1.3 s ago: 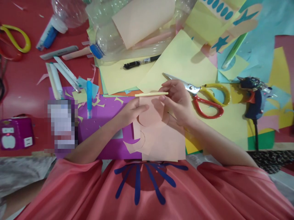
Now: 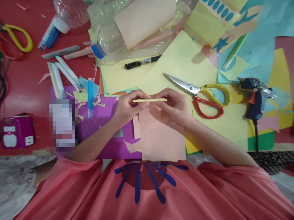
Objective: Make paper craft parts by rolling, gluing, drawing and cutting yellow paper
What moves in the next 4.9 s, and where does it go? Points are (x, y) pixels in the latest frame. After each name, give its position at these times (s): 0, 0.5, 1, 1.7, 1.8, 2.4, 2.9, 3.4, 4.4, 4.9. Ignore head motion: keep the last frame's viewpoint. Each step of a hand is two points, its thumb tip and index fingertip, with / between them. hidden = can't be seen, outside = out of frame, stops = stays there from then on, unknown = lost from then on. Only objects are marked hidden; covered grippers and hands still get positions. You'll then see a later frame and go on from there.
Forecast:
left hand: (151, 103)/(148, 101) (149, 101)/(146, 100) (147, 99)/(145, 98) (150, 103)/(149, 103) (150, 104)/(150, 104) (149, 102)/(147, 100) (148, 101)/(144, 99) (147, 98)/(135, 92) (149, 102)/(140, 81) (147, 99)/(138, 78)
right hand: (154, 102)/(155, 101) (155, 100)/(157, 100) (156, 100)/(159, 99) (154, 103)/(152, 102) (154, 103)/(152, 102) (155, 101)/(153, 99) (157, 99)/(157, 98) (159, 96)/(160, 95) (155, 102)/(151, 99) (185, 78)/(181, 99)

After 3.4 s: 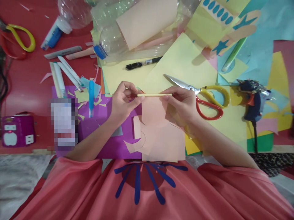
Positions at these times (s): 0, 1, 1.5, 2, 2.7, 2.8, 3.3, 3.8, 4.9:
rounded peach paper piece with yellow rolled sticks: (154, 108) (151, 110) (150, 110) (156, 109) (161, 109) (159, 113) (157, 114) (146, 109) (115, 95)
pale yellow paper sheet: (181, 67) (181, 67) (181, 67) (181, 67) (181, 67) (181, 67) (181, 67) (181, 67) (177, 78)
left hand: (148, 98)/(136, 92) (150, 102)/(142, 81) (148, 99)/(139, 79) (147, 100)/(139, 77) (117, 73)/(122, 83) (113, 72)/(124, 85) (122, 75)/(125, 78) (104, 75)/(116, 87) (143, 98)/(145, 93)
right hand: (160, 96)/(160, 96) (156, 103)/(152, 99) (186, 79)/(182, 100) (164, 95)/(167, 88) (173, 88)/(172, 86) (164, 95)/(163, 95) (158, 101)/(153, 97) (149, 95)/(148, 98) (159, 110)/(164, 88)

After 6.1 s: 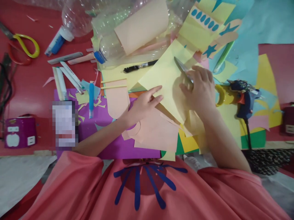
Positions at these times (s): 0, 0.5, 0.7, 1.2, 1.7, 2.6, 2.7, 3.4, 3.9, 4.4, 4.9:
scissors with red and yellow handles: (193, 81) (200, 75) (199, 75) (199, 80) stops
pale yellow paper sheet: (171, 82) (155, 99) (153, 106) (152, 110) (151, 110) (153, 116) stops
left hand: (163, 96)/(164, 87) (132, 101)/(142, 92) (126, 106)/(136, 100) (123, 96)/(126, 97) (150, 112)/(142, 116) (157, 130)/(160, 112) (158, 129)/(160, 109) (156, 123)/(156, 101) (156, 123)/(153, 98) stops
right hand: (179, 87)/(179, 81) (194, 78)/(192, 73) (194, 79)/(192, 72) (167, 96)/(163, 82) (167, 98)/(165, 83) (170, 100)/(161, 100) (170, 100)/(161, 100) (155, 114)/(153, 96) (154, 115)/(154, 97) stops

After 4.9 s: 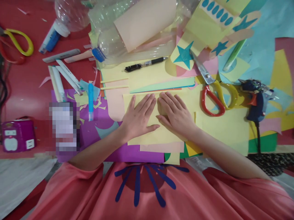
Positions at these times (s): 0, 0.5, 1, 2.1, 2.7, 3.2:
pale yellow paper sheet: (157, 118) (157, 118) (157, 118) (157, 117) (158, 117) (168, 76)
left hand: (158, 124)/(155, 99) (158, 124)/(155, 99) (157, 122)/(155, 99) (138, 119)/(135, 101) (138, 108)/(137, 92) (129, 85)/(124, 95)
right hand: (157, 117)/(156, 99) (158, 116)/(156, 99) (158, 111)/(154, 102) (179, 99)/(179, 93) (188, 89)/(179, 92) (226, 80)/(217, 84)

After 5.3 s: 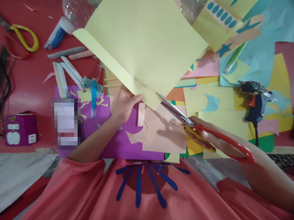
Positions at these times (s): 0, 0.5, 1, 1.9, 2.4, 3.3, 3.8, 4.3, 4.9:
scissors with red and yellow handles: hidden (184, 120) (183, 120) (187, 124) (181, 122) (181, 122) (177, 122) (175, 122) (179, 123)
pale yellow paper sheet: (145, 44) (146, 44) (145, 44) (152, 53) (157, 56) (156, 59) (165, 64) (161, 64) (163, 80)
left hand: (145, 94)/(138, 79) (145, 95)/(138, 82) (143, 95)/(137, 82) (145, 94)/(138, 89) (148, 97)/(142, 92) (150, 99)/(145, 90) (151, 105)/(146, 95) (151, 103)/(148, 90) (145, 95)/(139, 88)

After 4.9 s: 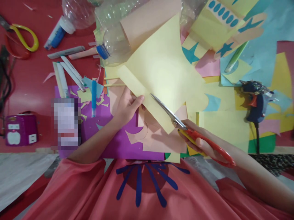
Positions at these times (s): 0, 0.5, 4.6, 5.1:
scissors with red and yellow handles: (180, 123) (176, 123) hidden (184, 102)
pale yellow paper sheet: (163, 79) (164, 81) (175, 89) (174, 88)
left hand: (146, 95)/(140, 88) (149, 100)/(142, 88) (144, 91)/(134, 103) unknown
right hand: (194, 143)/(179, 135) (188, 139)/(174, 134) unknown

